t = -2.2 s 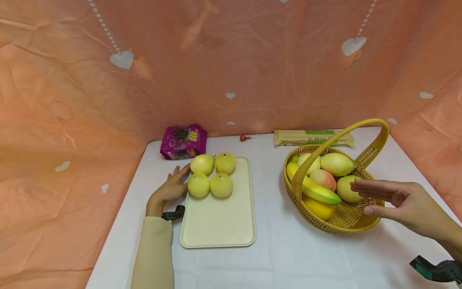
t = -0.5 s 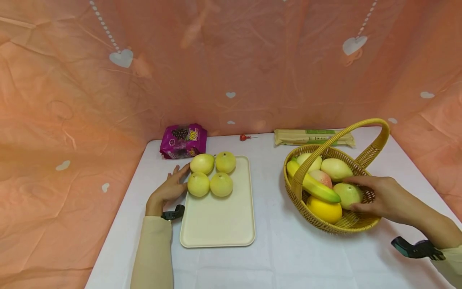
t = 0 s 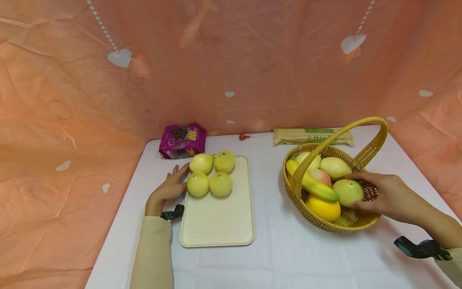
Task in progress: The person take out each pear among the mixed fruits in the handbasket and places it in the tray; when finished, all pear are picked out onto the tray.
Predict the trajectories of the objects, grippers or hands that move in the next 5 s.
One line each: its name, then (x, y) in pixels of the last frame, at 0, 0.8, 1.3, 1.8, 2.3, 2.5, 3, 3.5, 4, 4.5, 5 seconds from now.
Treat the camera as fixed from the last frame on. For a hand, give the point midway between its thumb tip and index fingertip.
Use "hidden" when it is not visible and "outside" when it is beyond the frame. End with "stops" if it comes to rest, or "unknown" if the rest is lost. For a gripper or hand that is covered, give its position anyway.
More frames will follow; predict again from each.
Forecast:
round yellow pear: (348, 193) (352, 192) (329, 201) (285, 209) (245, 209) (233, 208) (204, 210) (197, 211) stops
right hand: (345, 193) (359, 189) (333, 198) (288, 207) (246, 207) (232, 206) (203, 208) (193, 209) (192, 208) (214, 214) (288, 221)

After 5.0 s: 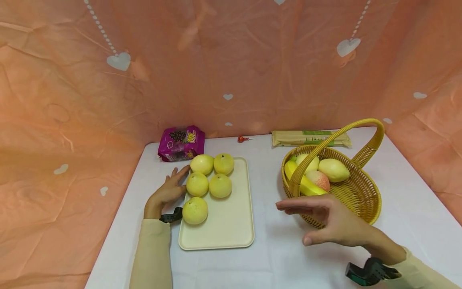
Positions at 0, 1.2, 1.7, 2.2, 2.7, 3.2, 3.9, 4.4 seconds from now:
oval pale yellow pear: (334, 170) (334, 170) (333, 169) (331, 170) (340, 170) (345, 185) (301, 205) (261, 205)
right hand: (287, 222) (334, 170) (325, 169) (325, 174) (335, 170) (347, 184) (304, 204) (263, 204)

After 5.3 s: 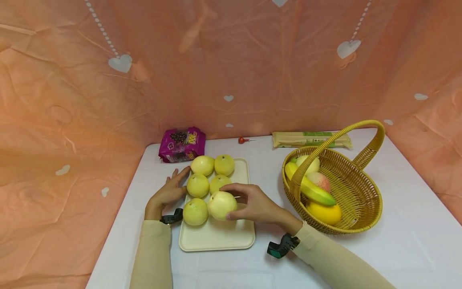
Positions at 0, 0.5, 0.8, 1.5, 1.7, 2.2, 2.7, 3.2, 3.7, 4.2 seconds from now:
right hand: (219, 204) (215, 210) (216, 207) (225, 208) (239, 217) (316, 208) (334, 173) (316, 162) (301, 161) (299, 164)

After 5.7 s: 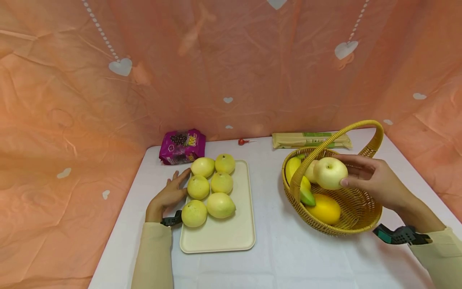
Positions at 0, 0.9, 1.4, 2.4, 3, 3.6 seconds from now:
pale yellow pear: (331, 173) (301, 210) (252, 218) (211, 231) (208, 235) (205, 237)
right hand: (334, 170) (305, 206) (255, 213) (206, 230) (203, 236) (209, 236)

